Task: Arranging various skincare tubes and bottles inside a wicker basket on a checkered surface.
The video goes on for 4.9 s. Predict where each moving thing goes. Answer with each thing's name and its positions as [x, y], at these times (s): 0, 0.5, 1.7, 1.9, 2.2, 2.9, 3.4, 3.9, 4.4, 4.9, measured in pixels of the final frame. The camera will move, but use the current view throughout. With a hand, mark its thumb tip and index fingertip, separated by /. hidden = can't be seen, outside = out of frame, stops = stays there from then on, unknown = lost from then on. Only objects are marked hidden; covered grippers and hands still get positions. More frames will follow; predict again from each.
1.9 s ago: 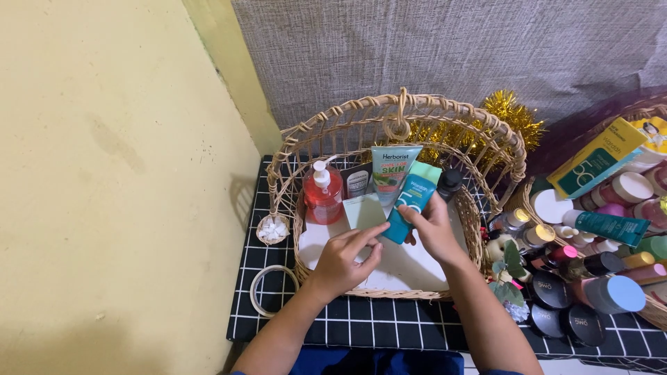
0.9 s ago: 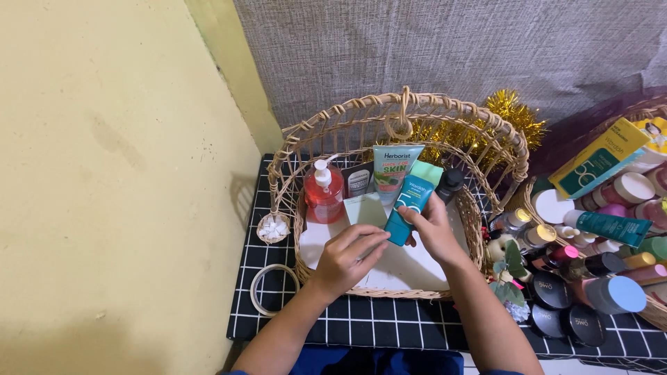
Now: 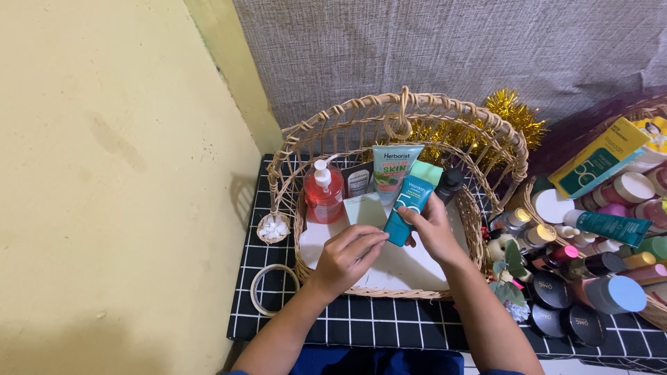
left hand: [382, 236]/[389, 236] [381, 238]/[388, 237] [379, 237]/[387, 237] [381, 240]/[388, 238] [379, 238]/[387, 238] [377, 238]/[386, 237] [359, 230]/[359, 220] [304, 252]/[302, 244] [246, 220]/[251, 233] [263, 226]/[255, 208]

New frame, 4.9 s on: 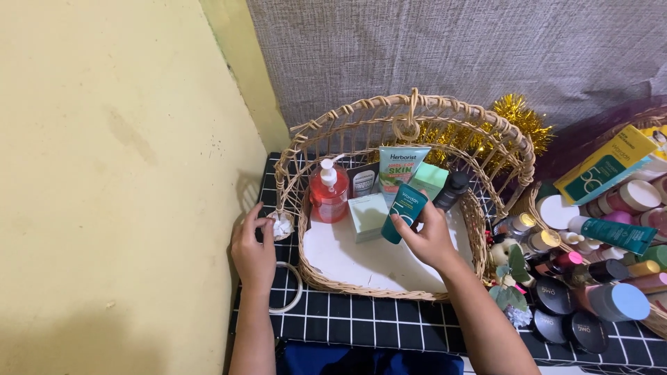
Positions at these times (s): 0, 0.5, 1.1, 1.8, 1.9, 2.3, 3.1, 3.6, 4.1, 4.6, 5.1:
teal sunscreen tube: [403, 213] [402, 214] [402, 215] [401, 215] [401, 214] [398, 215] [374, 239] [341, 232] [337, 223] stops
left hand: [268, 223]/[261, 205] [267, 223]/[262, 203] [270, 226]/[268, 206] [272, 229]/[278, 216] [275, 227]/[277, 217] [272, 222]/[274, 215] [353, 251]/[342, 226] [338, 236]/[338, 223] [334, 225]/[331, 211] stops
right hand: [396, 213]/[403, 206] [395, 215]/[402, 208] [395, 216]/[401, 209] [394, 215]/[401, 210] [394, 216]/[401, 209] [392, 217]/[397, 212] [371, 254]/[368, 241] [370, 247]/[371, 231] [378, 229]/[378, 223] [387, 225]/[379, 219] [389, 225]/[380, 220]

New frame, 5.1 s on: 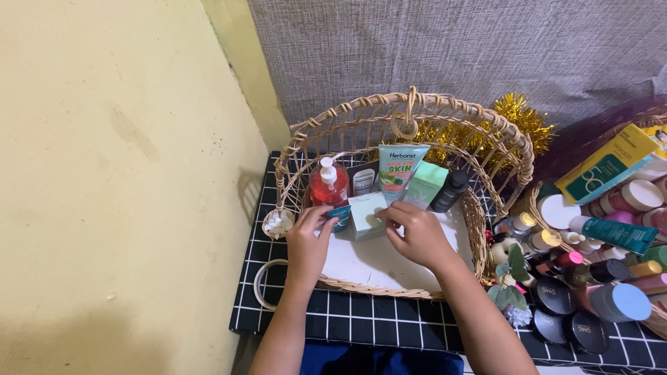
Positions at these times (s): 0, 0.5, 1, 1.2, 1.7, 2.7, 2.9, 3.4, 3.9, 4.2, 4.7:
roll of white tape: [276, 284] [276, 284] [276, 284] [276, 284] [276, 284] [276, 284] [276, 284] [276, 284] [277, 285] [274, 279] [348, 222]
left hand: [334, 219]/[332, 208] [335, 220]/[331, 209] [336, 219]/[332, 208] [336, 218]/[332, 207] [335, 219]/[331, 209] [336, 219]/[331, 209] [337, 220]/[330, 207] [318, 235]/[299, 213] [287, 314]/[280, 298] [280, 302]/[278, 294] [353, 251]/[357, 238]
right hand: [388, 223]/[379, 218] [389, 224]/[379, 221] [389, 224]/[380, 221] [388, 224]/[380, 222] [388, 225]/[381, 223] [388, 225]/[380, 224] [388, 225]/[380, 224] [389, 221]/[381, 218] [395, 208]/[392, 211] stops

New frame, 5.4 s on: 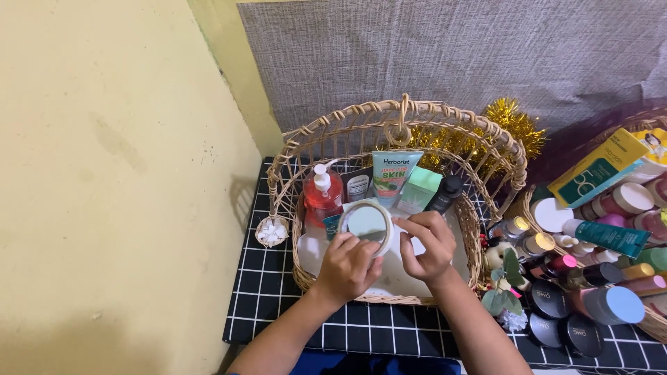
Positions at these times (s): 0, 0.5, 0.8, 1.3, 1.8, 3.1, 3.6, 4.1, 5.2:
roll of white tape: [365, 228] [358, 229] [356, 226] [347, 220] [346, 222] [340, 229] [348, 234] [359, 242] [370, 270]
left hand: [382, 258]/[378, 247] [381, 247]/[377, 245] [377, 250]/[374, 245] [373, 241]/[368, 233] [375, 245]/[368, 232] [366, 252]/[362, 241] [368, 254]/[367, 250] [370, 260]/[372, 261] [368, 266]/[378, 271]
right hand: [405, 231]/[395, 220] [396, 236]/[391, 223] [391, 238]/[392, 227] [383, 233]/[379, 225] [378, 237]/[381, 239] [376, 237]/[370, 247] [381, 258]/[376, 255] [383, 270]/[380, 270] [379, 281]/[381, 287]

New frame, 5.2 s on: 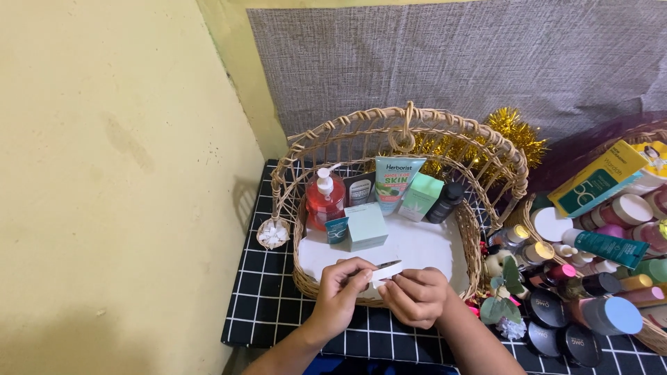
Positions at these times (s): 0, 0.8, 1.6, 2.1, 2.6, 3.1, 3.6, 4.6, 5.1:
teal sunscreen tube: [337, 230] [337, 230] [337, 230] [337, 230] [337, 230] [339, 238] [346, 266] [360, 252] [366, 246]
roll of white tape: [372, 275] [366, 277] [257, 294] [267, 296] stops
small strip of white tape: [379, 282] [383, 298] [390, 218] [391, 217] [398, 214] [394, 214] [393, 215] [393, 215] [388, 217]
left hand: [371, 270]/[380, 276] [344, 264]/[360, 271] [280, 309]/[278, 302] [289, 313]/[281, 294] [334, 244]/[325, 222] [334, 243]/[334, 241] [317, 279]/[357, 262] [361, 277]/[361, 249] [357, 233]/[364, 201]
right hand: [381, 286]/[382, 292] [390, 295]/[391, 300] [398, 218]/[397, 219] [398, 218]/[397, 220] [404, 217]/[402, 218] [399, 216]/[397, 217] [399, 218]/[396, 219] [401, 217]/[395, 218] [395, 218]/[390, 220]

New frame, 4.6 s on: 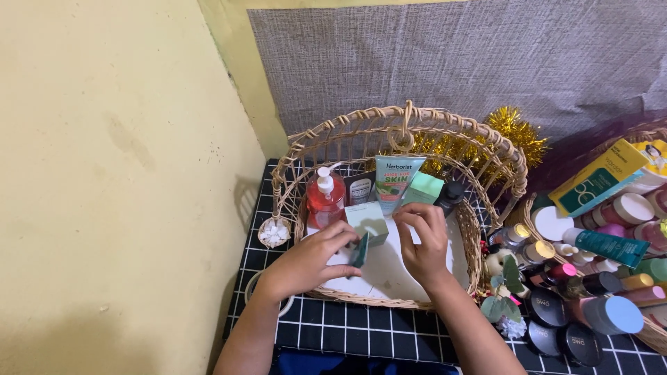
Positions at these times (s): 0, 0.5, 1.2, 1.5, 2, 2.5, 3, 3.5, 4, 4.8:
teal sunscreen tube: [360, 251] [366, 245] [355, 224] [352, 220] [350, 220] [353, 222] [366, 229] [373, 241] [371, 245] [369, 248]
small strip of white tape: [392, 215] [387, 216] [384, 245] [372, 250] [372, 247] [374, 247] [384, 247] [387, 255] [373, 250] [372, 257]
left hand: [360, 276]/[360, 248] [357, 232]/[363, 200] [342, 214]/[351, 200] [337, 213]/[346, 197] [337, 215]/[341, 194] [342, 218]/[348, 201] [350, 224]/[361, 212] [358, 231]/[372, 223] [373, 256]/[371, 241] [368, 255]/[371, 257]
right hand: [400, 216]/[394, 218] [394, 217]/[389, 219] [389, 242]/[385, 252] [379, 251]/[378, 256] [376, 250]/[372, 253] [377, 244]/[375, 248] [380, 248]/[386, 246] [375, 247]/[379, 230] [371, 249]/[371, 238] [368, 252]/[365, 240]

